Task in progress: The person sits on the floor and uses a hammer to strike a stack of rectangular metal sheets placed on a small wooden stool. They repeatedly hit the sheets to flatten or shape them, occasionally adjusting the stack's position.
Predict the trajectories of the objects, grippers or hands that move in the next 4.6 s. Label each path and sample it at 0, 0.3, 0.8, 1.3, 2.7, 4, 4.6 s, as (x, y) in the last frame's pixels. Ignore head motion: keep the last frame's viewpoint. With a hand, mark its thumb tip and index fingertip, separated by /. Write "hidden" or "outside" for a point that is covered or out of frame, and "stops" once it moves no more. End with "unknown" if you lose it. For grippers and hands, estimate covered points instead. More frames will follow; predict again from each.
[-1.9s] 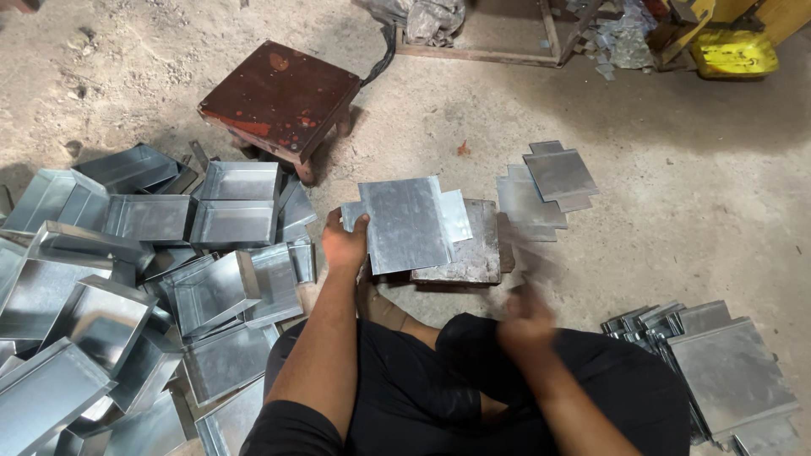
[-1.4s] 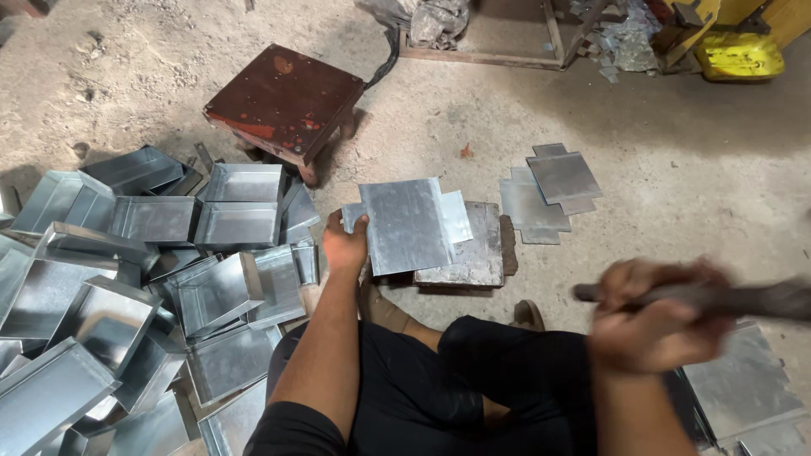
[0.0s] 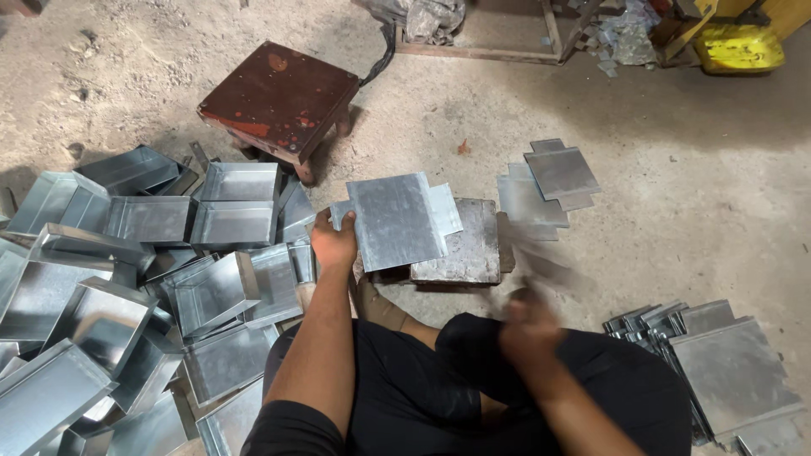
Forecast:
ball-peen hammer: (532, 279) (549, 220) (484, 246) (470, 264) (483, 229) (543, 247) (526, 249)
left hand: (351, 214)/(333, 212) (347, 213)/(329, 210) (348, 212)/(330, 211) (348, 212)/(328, 211) (352, 217)/(328, 199) (345, 256)/(365, 227) (352, 244)/(319, 243)
right hand: (514, 293)/(518, 273) (545, 272)/(551, 248) (492, 290)/(496, 273) (484, 300)/(488, 290) (492, 257)/(494, 248) (533, 266)/(528, 278) (514, 262)/(511, 272)

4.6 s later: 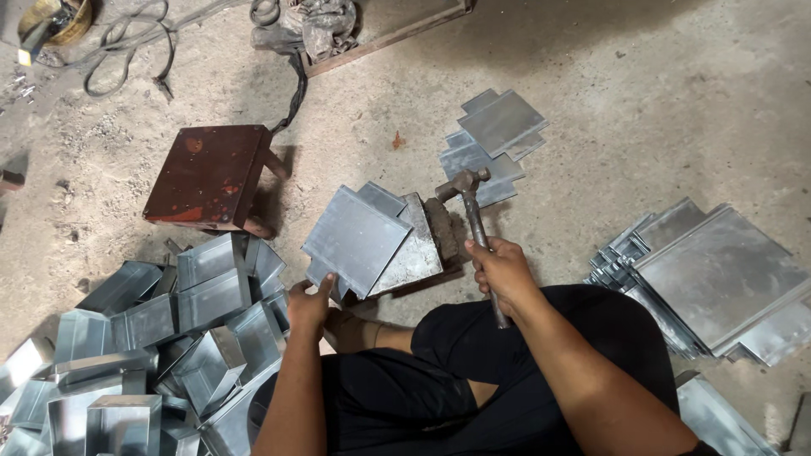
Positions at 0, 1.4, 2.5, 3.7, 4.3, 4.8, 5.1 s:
ball-peen hammer: (476, 224) (420, 218) (551, 166) (554, 166) (587, 136) (480, 121) (432, 230)
flat notched metal sheet: (356, 239) (387, 258) stops
left hand: (329, 276)/(304, 284) (348, 259)/(328, 261) (350, 255)/(328, 256) (349, 255)/(331, 263) (348, 255)/(333, 265) (348, 253)/(327, 263) (350, 254)/(325, 262)
right hand: (467, 242)/(471, 251) (434, 238)/(441, 214) (474, 222)/(477, 203) (481, 221)/(487, 196) (487, 210)/(497, 171) (470, 197)/(476, 162) (439, 244)/(442, 213)

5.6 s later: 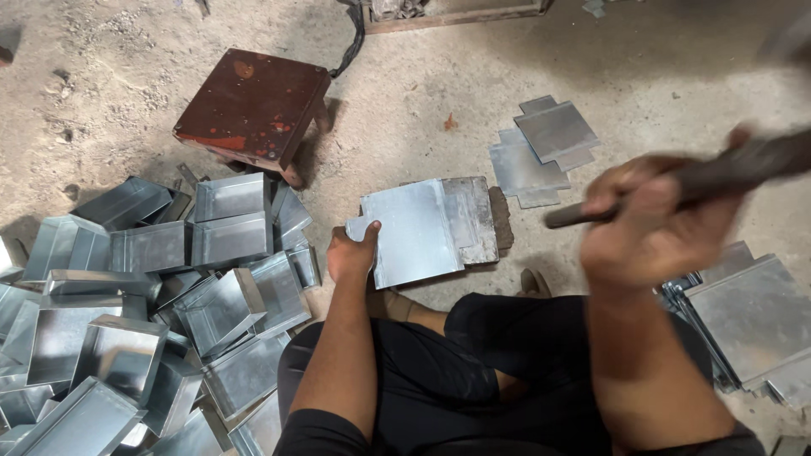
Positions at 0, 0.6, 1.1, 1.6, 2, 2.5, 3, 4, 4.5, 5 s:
ball-peen hammer: (735, 171) (707, 168) (556, 148) (484, 195) (544, 218) (701, 177) (608, 138) (475, 228) (533, 224) (615, 191)
right hand: (638, 200)/(682, 165) (601, 206)/(621, 181) (542, 199)/(553, 178) (489, 224)/(497, 197) (517, 228)/(529, 205) (584, 215)/(604, 187) (571, 194)/(590, 165) (487, 246)/(490, 223) (513, 244)/(526, 217) (551, 226)/(567, 201)

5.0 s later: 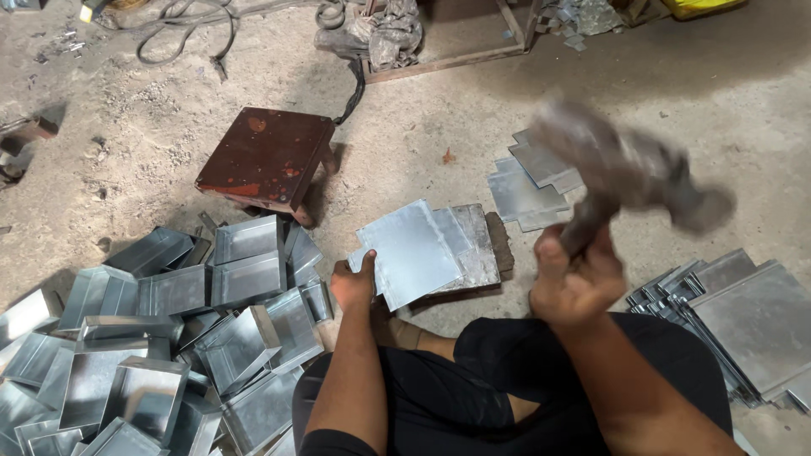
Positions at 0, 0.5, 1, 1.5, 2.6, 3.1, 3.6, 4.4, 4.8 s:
ball-peen hammer: (596, 209) (528, 181) (493, 203) (478, 247) (518, 250) (553, 246) (545, 243) (497, 244) (469, 267)
right hand: (540, 246)/(553, 222) (524, 235)/(540, 202) (509, 252)/(519, 219) (493, 275)/(496, 261) (503, 265)/(507, 250) (521, 263)/(532, 243) (517, 267)/(525, 247) (501, 273)/(503, 251) (483, 275)/(485, 257)

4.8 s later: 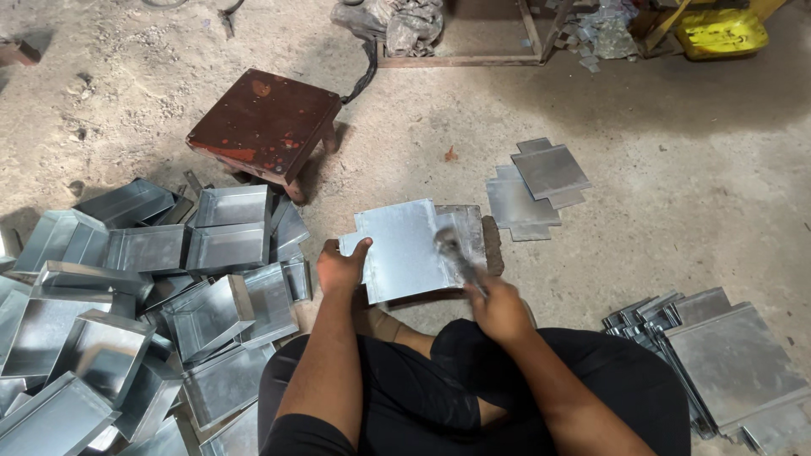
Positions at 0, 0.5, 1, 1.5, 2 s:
ball-peen hammer: (464, 265) (464, 251) (469, 243) (464, 236) (463, 242)
flat notched metal sheet: (402, 250) (404, 252) (406, 259) (401, 273) (392, 280)
left hand: (371, 242)/(339, 246) (372, 244)/(338, 247) (373, 250)/(339, 250) (372, 256)/(340, 254) (338, 253)/(333, 270)
right hand: (477, 274)/(481, 258) (468, 264)/(470, 247) (470, 256)/(477, 235) (465, 252)/(471, 233) (462, 257)/(468, 251)

